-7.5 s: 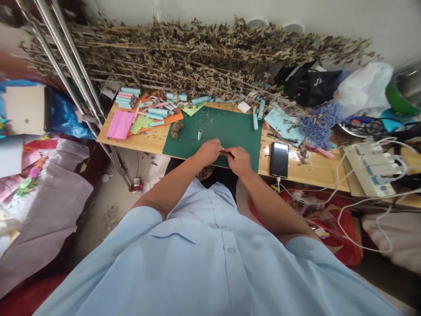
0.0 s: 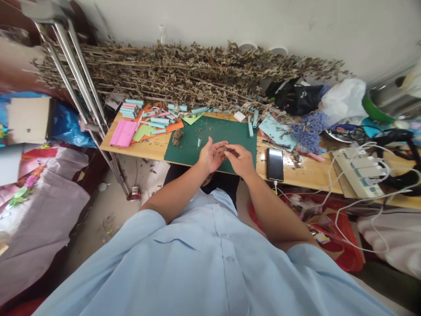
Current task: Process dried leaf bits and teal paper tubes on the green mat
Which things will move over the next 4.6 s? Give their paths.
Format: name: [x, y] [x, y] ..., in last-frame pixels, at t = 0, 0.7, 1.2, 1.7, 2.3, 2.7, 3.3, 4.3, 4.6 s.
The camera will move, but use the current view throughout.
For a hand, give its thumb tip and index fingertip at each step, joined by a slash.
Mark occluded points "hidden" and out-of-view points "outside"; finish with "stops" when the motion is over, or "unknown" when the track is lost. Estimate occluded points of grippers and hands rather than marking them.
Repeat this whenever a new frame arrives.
rolled wad of dried leaves: [232, 152] [222, 156] [227, 150] [222, 152] [219, 154] [218, 155] stops
left hand: [210, 137]/[227, 140] [212, 136]/[229, 138] [226, 151]/[225, 148] [222, 151]/[220, 150] [221, 153]/[219, 153] stops
right hand: [227, 152]/[224, 147] [218, 156]/[215, 151] [227, 153]/[225, 148] [221, 156]/[223, 147] [222, 155]/[218, 156] [219, 154]/[218, 154] [229, 144]/[231, 145] [219, 151]/[218, 148] [218, 153]/[217, 152]

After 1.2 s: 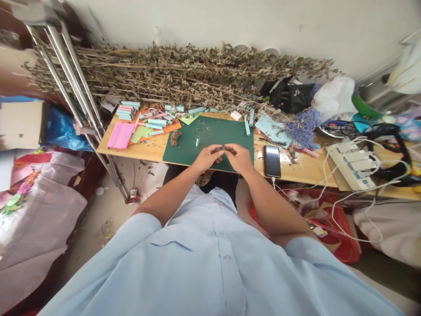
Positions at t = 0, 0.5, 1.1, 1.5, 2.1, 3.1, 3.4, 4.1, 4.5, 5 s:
rolled wad of dried leaves: [226, 149] [221, 151] [218, 154] [216, 154] stops
left hand: [225, 151]/[224, 148] [220, 151]/[218, 149] [219, 153]/[218, 152] [217, 152]/[216, 152] [216, 150]/[214, 151] [216, 150]/[215, 150] [217, 152]/[216, 152] [219, 157]/[218, 156] [216, 155]/[216, 154] [215, 153]/[215, 153]
right hand: [225, 152]/[223, 147] [220, 155]/[221, 146] [220, 154]/[217, 155] [217, 153]/[217, 154] [227, 144]/[229, 144] [217, 150]/[216, 147] [217, 152]/[215, 152] [220, 155]/[216, 158] [217, 154]/[218, 155] [232, 145]/[231, 146]

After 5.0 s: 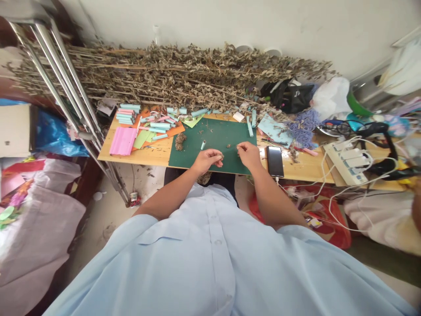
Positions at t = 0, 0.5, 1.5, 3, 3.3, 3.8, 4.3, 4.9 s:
right hand: [237, 147]/[236, 148] [239, 147]/[234, 146] [224, 158]/[222, 159] [240, 148]/[236, 147] [242, 148]/[239, 146] [224, 158]/[222, 157] stops

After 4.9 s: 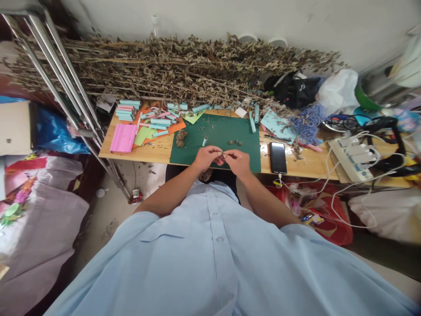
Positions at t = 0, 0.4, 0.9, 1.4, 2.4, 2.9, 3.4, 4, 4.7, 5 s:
right hand: [223, 154]/[222, 154] [238, 145]/[238, 145] [238, 147]/[233, 147] [236, 150]/[234, 147] [225, 156]/[225, 156] [226, 157]/[224, 159] [225, 156]/[224, 156] [235, 148]/[232, 150] [239, 148]/[235, 146] [226, 156]/[226, 153]

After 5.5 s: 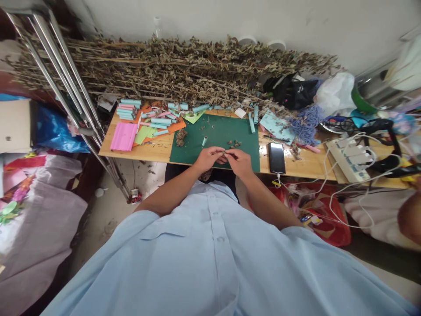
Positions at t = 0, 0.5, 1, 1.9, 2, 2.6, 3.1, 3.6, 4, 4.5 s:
left hand: [226, 153]/[225, 151] [226, 152]/[225, 153] [223, 154]/[224, 154] [224, 154]/[224, 153] [224, 154]/[223, 153] [222, 153]/[224, 152] [223, 147]/[223, 149] [222, 146]/[222, 147] [223, 148]/[224, 148] [212, 156]/[212, 155]
right hand: [226, 154]/[224, 152] [226, 155]/[222, 155] [226, 155]/[223, 155] [226, 155]/[223, 155] [226, 154]/[224, 154] [240, 150]/[239, 150] stops

